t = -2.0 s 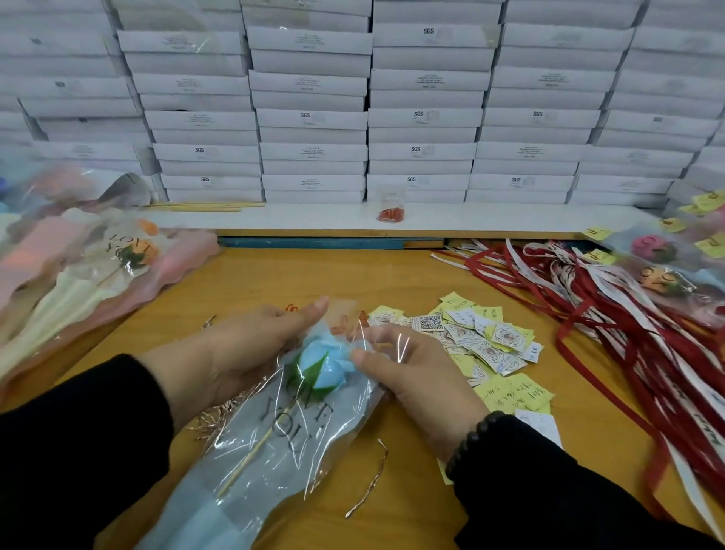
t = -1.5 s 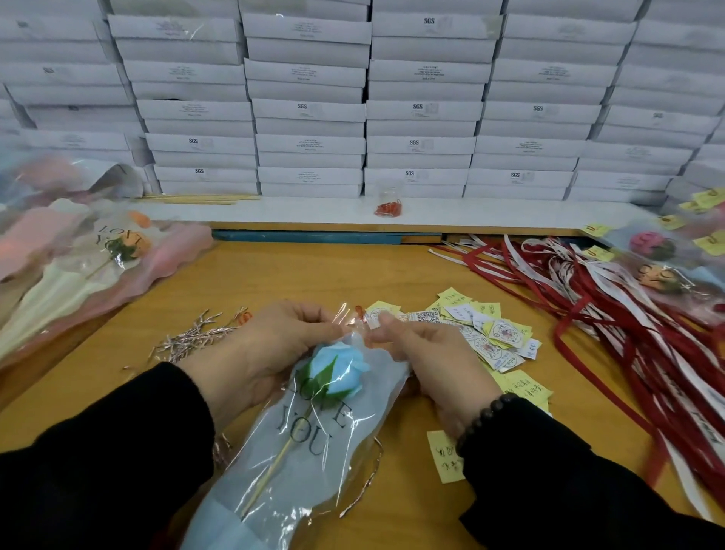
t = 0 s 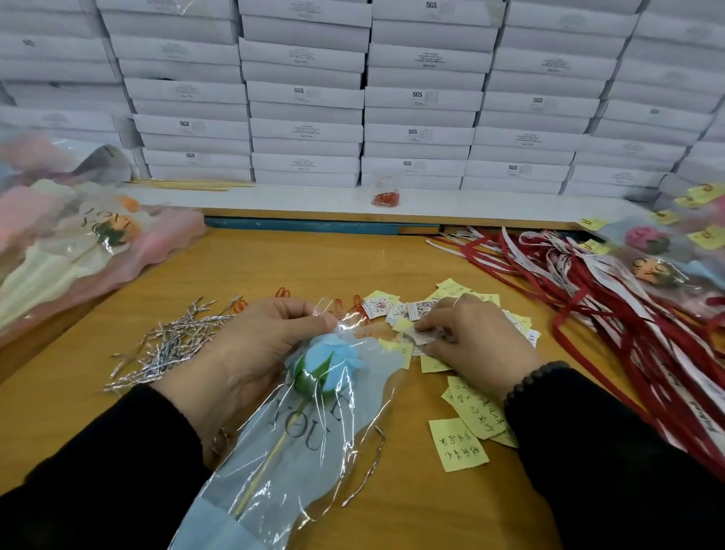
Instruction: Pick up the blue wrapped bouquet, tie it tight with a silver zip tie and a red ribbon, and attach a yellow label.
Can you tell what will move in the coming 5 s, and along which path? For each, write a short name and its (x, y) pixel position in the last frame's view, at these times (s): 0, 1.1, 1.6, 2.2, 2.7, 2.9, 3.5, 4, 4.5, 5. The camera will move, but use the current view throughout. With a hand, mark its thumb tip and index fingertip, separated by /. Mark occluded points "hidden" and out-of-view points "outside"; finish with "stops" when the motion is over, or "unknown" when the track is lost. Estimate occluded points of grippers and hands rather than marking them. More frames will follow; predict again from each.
blue wrapped rose bouquet: (281, 442) (291, 443) (295, 442) (298, 446) (297, 444) (297, 445) (292, 450) stops
yellow handwritten label: (417, 330) (359, 294) (374, 295) (348, 318) (351, 319) (350, 323) (343, 327) (337, 333) stops
red paper clip: hidden hidden hidden hidden hidden hidden hidden hidden (362, 340) (374, 303)
left hand: (337, 332)/(338, 339) (342, 333)/(342, 336) (347, 333)/(342, 340) (353, 336)/(362, 335) (346, 305)/(356, 335) (350, 308)/(358, 334) (347, 318)/(346, 330) (338, 327)/(330, 334) stops
right hand: (417, 332)/(406, 314) (363, 291)/(359, 277) (374, 279)/(353, 267) (349, 307)/(344, 297) (350, 312)/(341, 289) (346, 311)/(341, 291) (343, 308)/(350, 320) (380, 314)/(363, 309) (368, 335)/(366, 330) (378, 302)/(371, 298)

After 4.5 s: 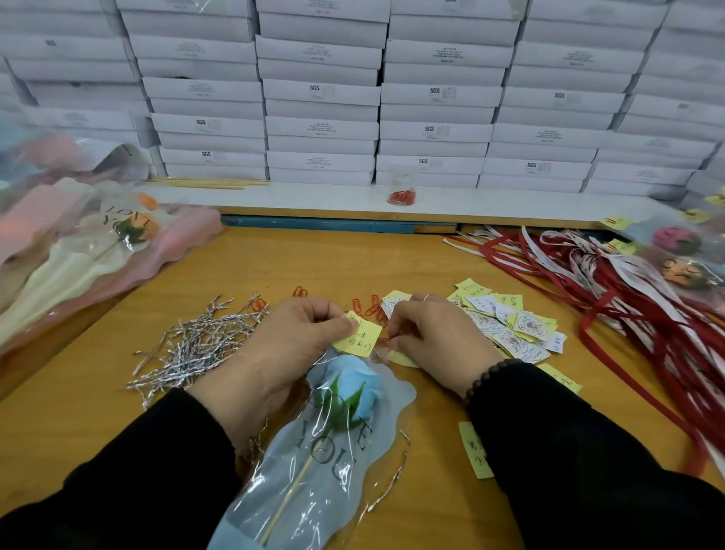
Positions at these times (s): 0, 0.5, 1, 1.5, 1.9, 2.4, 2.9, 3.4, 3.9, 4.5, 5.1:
yellow handwritten label: (358, 336) (358, 331) (363, 331) (369, 331) (373, 334) (379, 338) (378, 338) (378, 339) (375, 338) (374, 338) (368, 334)
red paper clip: (382, 341) (396, 303) (389, 302) (385, 302) (386, 302) (383, 304) (380, 306) (382, 305) (380, 312) (379, 323) (373, 325)
left hand: (359, 327)/(353, 336) (359, 324)/(353, 334) (366, 323)/(361, 331) (372, 325)/(369, 330) (378, 326)/(373, 331) (384, 330)/(382, 334) (385, 328)/(381, 336) (383, 331)/(377, 337) (378, 325)/(374, 334) (377, 324)/(371, 336) (370, 320)/(368, 328)
right hand: (388, 336)/(386, 331) (399, 302)/(393, 298) (389, 299)/(394, 292) (382, 298)/(382, 286) (384, 288)/(385, 309) (379, 281)/(390, 314) (376, 284)/(393, 316) (375, 282)/(386, 316) (374, 289)/(374, 313) (369, 293)/(387, 331) (368, 308)/(368, 315)

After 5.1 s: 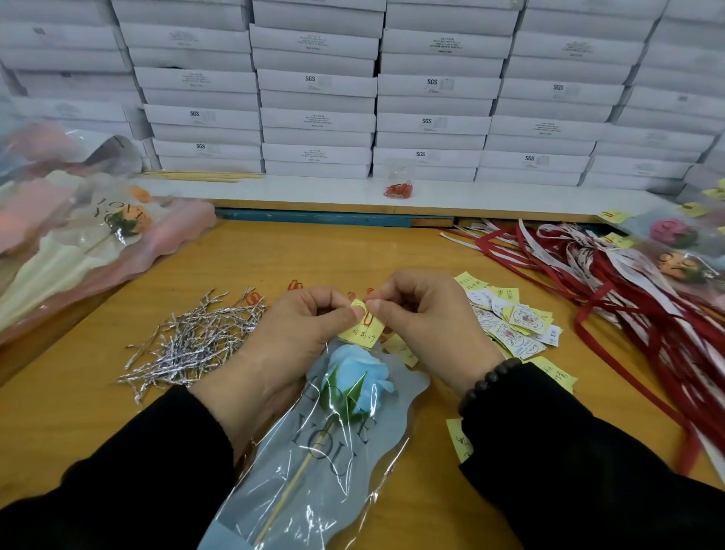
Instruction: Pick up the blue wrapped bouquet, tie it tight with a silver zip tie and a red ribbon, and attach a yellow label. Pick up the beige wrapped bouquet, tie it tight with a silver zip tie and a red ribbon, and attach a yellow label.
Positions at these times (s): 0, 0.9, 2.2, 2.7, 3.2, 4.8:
blue wrapped rose bouquet: (310, 450) (339, 409) (347, 332) (473, 239) hidden outside
yellow handwritten label: (362, 327) (404, 266) (257, 172) (320, 106) hidden (661, 246)
red paper clip: (368, 318) (407, 265) hidden hidden hidden hidden
left hand: (364, 312)/(362, 321) (372, 366)/(391, 356) (335, 272)/(328, 251) (304, 249)/(315, 257) unknown
right hand: (363, 301)/(363, 308) (460, 233)/(454, 239) (329, 345)/(369, 357) (472, 252)/(467, 259) unknown

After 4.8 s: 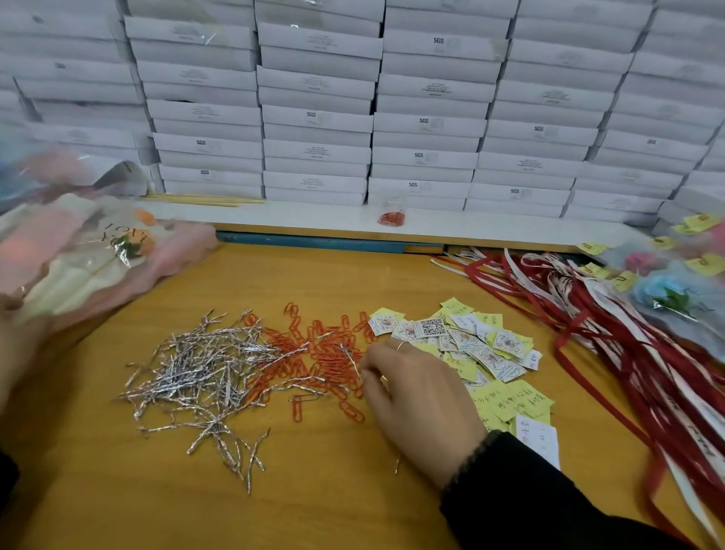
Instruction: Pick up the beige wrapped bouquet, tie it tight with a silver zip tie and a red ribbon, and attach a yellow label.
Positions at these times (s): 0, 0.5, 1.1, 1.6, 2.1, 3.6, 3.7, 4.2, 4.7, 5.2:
beige wrapped orange rose bouquet: hidden hidden (265, 260) (356, 339) (363, 354) (372, 359) (372, 360) (371, 358) (371, 358) (360, 356)

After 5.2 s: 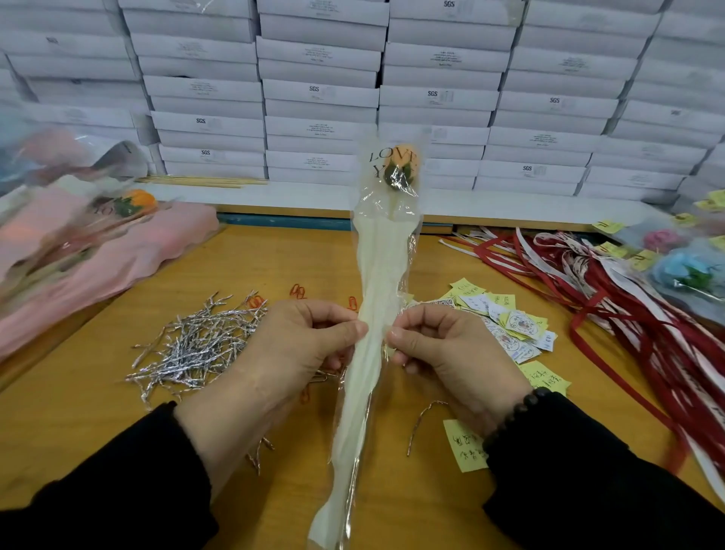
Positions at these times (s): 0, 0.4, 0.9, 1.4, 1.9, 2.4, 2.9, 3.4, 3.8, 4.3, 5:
beige wrapped orange rose bouquet: (373, 335) (376, 334) (377, 337) (381, 340) (377, 340) (351, 337) (350, 334) (362, 331) (363, 331) (359, 331) (363, 327)
silver twist tie: (418, 422) (418, 422) (418, 422) (418, 422) (418, 422) (421, 422) (415, 324) (362, 311) (361, 315) (358, 320) (369, 319)
left hand: (365, 329)/(369, 332) (374, 334)/(375, 333) (378, 337)/(387, 337) (385, 348)/(396, 351) (389, 344)/(398, 344) (367, 325)/(369, 328) (360, 317)/(366, 321) (369, 315)/(379, 324) (369, 309)/(383, 333) (362, 312)/(367, 301) (369, 307)/(376, 318)
right hand: (379, 335)/(386, 332) (377, 337)/(385, 333) (376, 338)/(389, 335) (381, 346)/(370, 338) (377, 336)/(377, 338) (419, 416)/(416, 413) (406, 331)/(406, 322) (367, 322)/(369, 323) (366, 326)/(371, 328) (368, 336)/(362, 314) (371, 327)/(360, 303)

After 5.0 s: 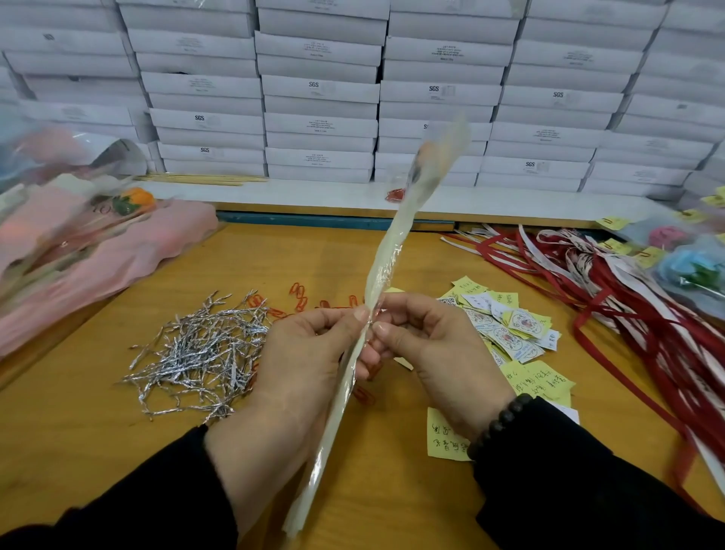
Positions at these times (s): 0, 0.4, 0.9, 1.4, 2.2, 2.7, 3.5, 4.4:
left hand: (369, 306)/(377, 318) (376, 312)/(376, 315) (365, 308)/(362, 314) (362, 304)/(363, 315) (387, 318)/(386, 327) (374, 307)/(380, 319) (367, 309)/(371, 325) (378, 319)/(391, 326)
right hand: (372, 327)/(360, 302) (370, 324)/(365, 324) (370, 323)/(375, 310) (365, 327)/(359, 315) (376, 325)/(381, 328) (376, 325)/(368, 326) (357, 340)/(366, 359) (361, 343)/(366, 355)

